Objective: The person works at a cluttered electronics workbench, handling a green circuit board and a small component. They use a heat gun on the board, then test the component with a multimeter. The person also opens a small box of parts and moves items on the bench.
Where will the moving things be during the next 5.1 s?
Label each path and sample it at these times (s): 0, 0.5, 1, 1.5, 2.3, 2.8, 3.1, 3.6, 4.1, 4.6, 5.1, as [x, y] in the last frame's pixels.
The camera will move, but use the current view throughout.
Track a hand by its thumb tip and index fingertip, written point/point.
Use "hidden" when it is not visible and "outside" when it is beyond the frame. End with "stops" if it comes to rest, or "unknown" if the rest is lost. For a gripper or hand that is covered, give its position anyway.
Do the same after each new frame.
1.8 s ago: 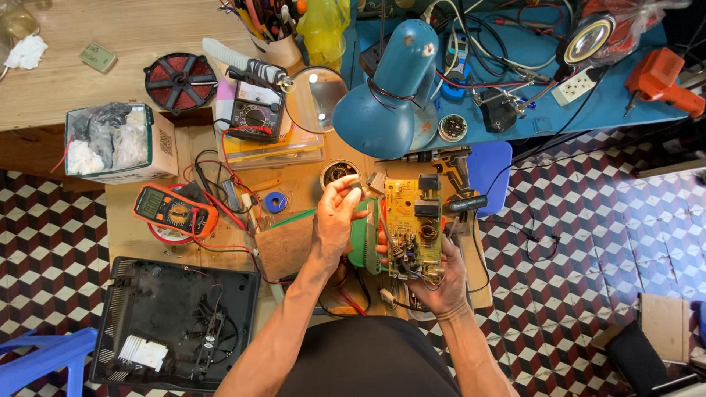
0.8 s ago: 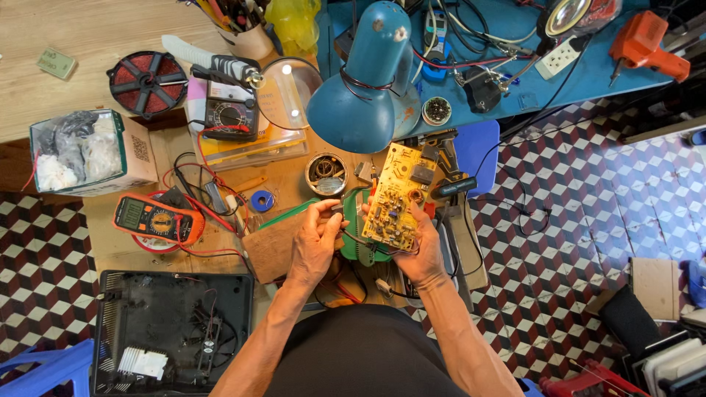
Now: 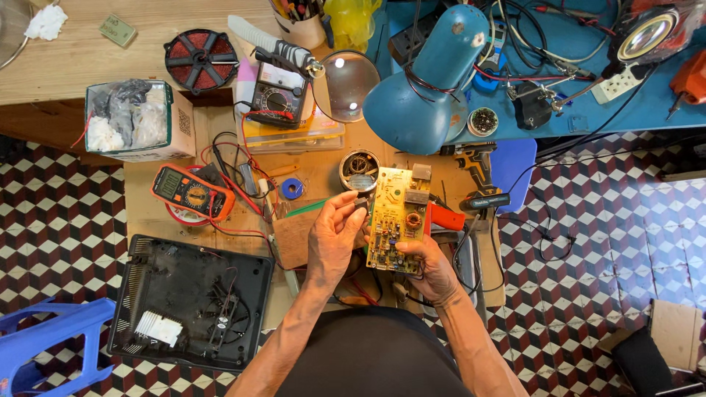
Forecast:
green and yellow circuit board: [398, 219] [399, 222] [399, 221] [399, 222] [399, 211] [398, 209] [397, 209] [393, 208] [390, 208] [385, 208] [381, 209]
small gray component: [361, 202] [363, 201] [362, 201] [359, 203] [367, 216] [376, 226] [375, 226] [374, 224] [375, 228] [381, 236] [380, 240]
left hand: [359, 213]/[357, 196] [363, 210]/[362, 195] [361, 212]/[360, 198] [357, 213]/[356, 201] [365, 226]/[364, 212] [375, 235]/[373, 220] [375, 233]/[373, 220] [372, 232]/[371, 217] [376, 241]/[374, 218] [384, 249]/[381, 226] [380, 249]/[373, 238]
right hand: [399, 245]/[381, 222] [401, 247]/[381, 227] [401, 247]/[380, 225] [408, 234]/[379, 225] [436, 208]/[388, 205] [432, 207]/[388, 201] [423, 208]/[389, 200] [416, 208]/[384, 202] [414, 208]/[382, 202] [410, 215]/[381, 207] [401, 219]/[377, 210]

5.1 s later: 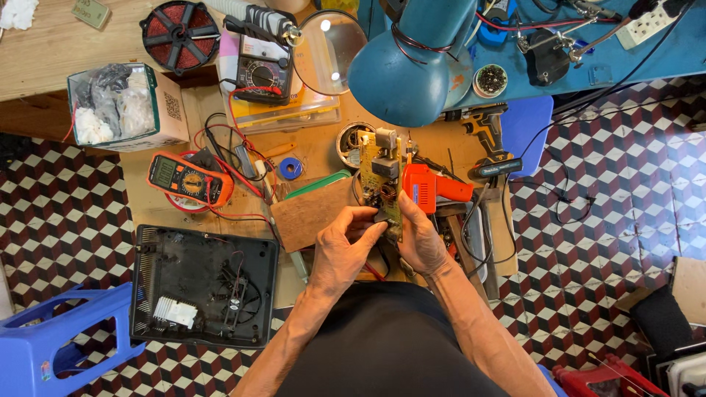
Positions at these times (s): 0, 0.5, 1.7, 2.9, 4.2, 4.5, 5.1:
green and yellow circuit board: [382, 183] [377, 188] [371, 192] [368, 192] [386, 153] stops
small gray component: [382, 217] [378, 219] [375, 224] [368, 221] [374, 168] stops
left hand: [382, 228]/[375, 215] [381, 231]/[373, 218] [378, 236]/[370, 222] [368, 235]/[361, 218] [370, 176]/[368, 162] stops
right hand: [404, 193]/[378, 184] [396, 201]/[373, 176] [387, 210]/[373, 177] [385, 205]/[365, 178] [397, 142]/[376, 120] [397, 140]/[376, 118] [395, 140]/[378, 114]

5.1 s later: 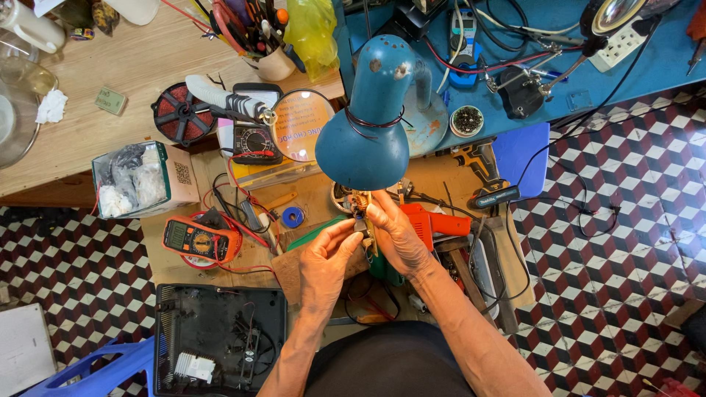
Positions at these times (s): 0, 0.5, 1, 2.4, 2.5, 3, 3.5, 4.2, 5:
small gray component: [360, 225] [357, 232] [358, 230] [363, 230] [363, 230] [364, 232] [365, 233] [371, 240] [370, 239]
left hand: [358, 238]/[353, 221] [355, 245]/[342, 222] [355, 245]/[351, 228] [363, 240]/[358, 227] [364, 240]/[358, 227] [367, 241]/[360, 229] [367, 241]/[360, 231] [375, 249]/[364, 236] [375, 248]/[365, 236]
right hand: [370, 205]/[359, 173] [377, 211]/[359, 187] [370, 210]/[353, 186] [375, 212]/[357, 192] [376, 211]/[357, 193] [377, 211]/[358, 194] [376, 216]/[359, 195] [382, 223]/[362, 198] [379, 222]/[362, 195]

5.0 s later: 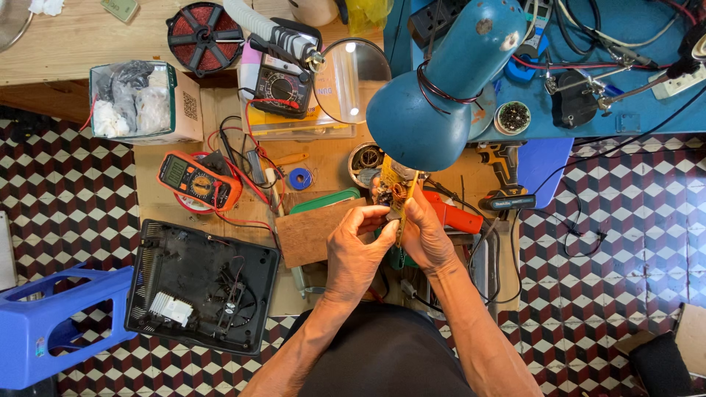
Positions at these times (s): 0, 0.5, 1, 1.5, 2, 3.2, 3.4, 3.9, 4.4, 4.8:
green and yellow circuit board: [399, 196] [397, 198] [395, 194] [407, 190] [407, 187] [405, 189] [405, 190] [397, 186] [388, 187] [385, 188]
small gray component: [393, 215] [393, 207] [393, 201] hidden hidden hidden hidden hidden hidden [383, 187]
left hand: [396, 225]/[387, 211] [393, 215]/[386, 206] [392, 207]/[387, 200] [410, 193]/[403, 187] [412, 187]/[404, 185] [407, 189]/[402, 185] [406, 189]/[402, 185] [392, 191]/[388, 184] [382, 189]/[380, 178] [377, 191]/[377, 178]
right hand: [411, 200]/[390, 166] [407, 189]/[387, 173] [407, 184]/[389, 170] [428, 173]/[403, 164] [432, 169]/[399, 165] [426, 169]/[400, 162] [425, 170]/[401, 161] [410, 170]/[392, 164] [402, 173]/[390, 163] [398, 174]/[392, 163]

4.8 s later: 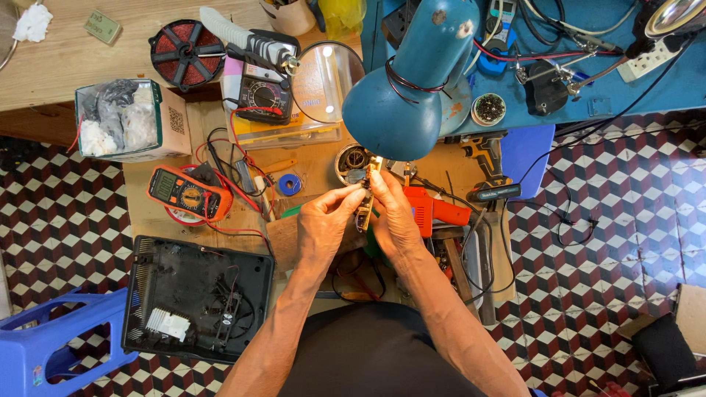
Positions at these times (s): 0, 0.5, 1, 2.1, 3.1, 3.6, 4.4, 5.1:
green and yellow circuit board: [368, 192] [370, 192] [370, 193] [393, 197] [394, 197] [393, 195] [372, 192] [343, 176]
small gray component: [365, 191] [366, 190] [367, 189] [384, 218] [383, 219] [383, 214] hidden hidden
left hand: [360, 194]/[359, 183] [362, 197]/[361, 188] [362, 197]/[362, 188] [382, 232]/[374, 210] [383, 233]/[373, 211] [376, 227]/[376, 211] [377, 230]/[359, 195] [342, 219]/[332, 200]
right hand: [379, 178]/[374, 168] [380, 179]/[376, 166] [380, 178]/[374, 166] [398, 210]/[395, 166] [395, 212]/[395, 166] [395, 207]/[395, 164] [371, 198]/[380, 163] [325, 199]/[361, 164]

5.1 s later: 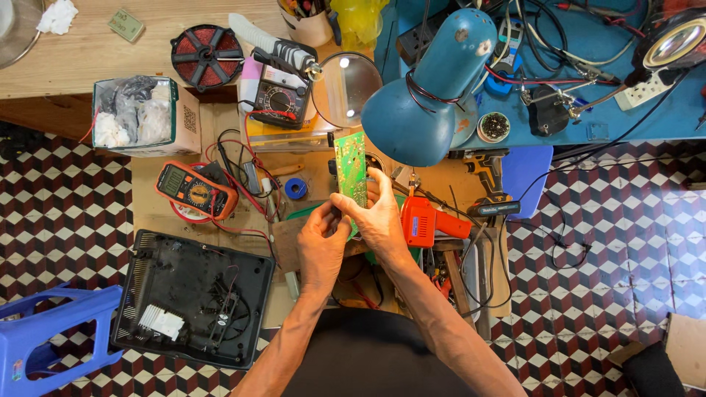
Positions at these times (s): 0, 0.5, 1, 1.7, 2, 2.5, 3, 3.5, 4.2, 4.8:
green and yellow circuit board: [351, 176] [330, 184] [327, 188] [320, 184] [330, 185] [331, 186] stops
red soldering gun: [426, 222] [420, 224] [418, 224] [461, 231] [536, 197] [534, 180] [534, 183] [545, 187] [542, 185] [434, 248]
left hand: [347, 217]/[338, 200] [325, 214]/[324, 199] [317, 216]/[323, 206] [311, 214]/[314, 205] [320, 213]/[324, 203] [321, 214]/[324, 202] [322, 215]/[326, 204] [323, 216]/[329, 206] [326, 217]/[330, 205] [328, 221]/[337, 207]
right hand: [334, 196]/[369, 167] [436, 233]/[446, 214] [441, 237]/[441, 210] [452, 246]/[478, 220] [501, 194]/[502, 196] [498, 176]/[498, 181] [496, 178]/[500, 182] [504, 179]/[505, 181] [505, 177]/[505, 181] [395, 260]/[402, 251]

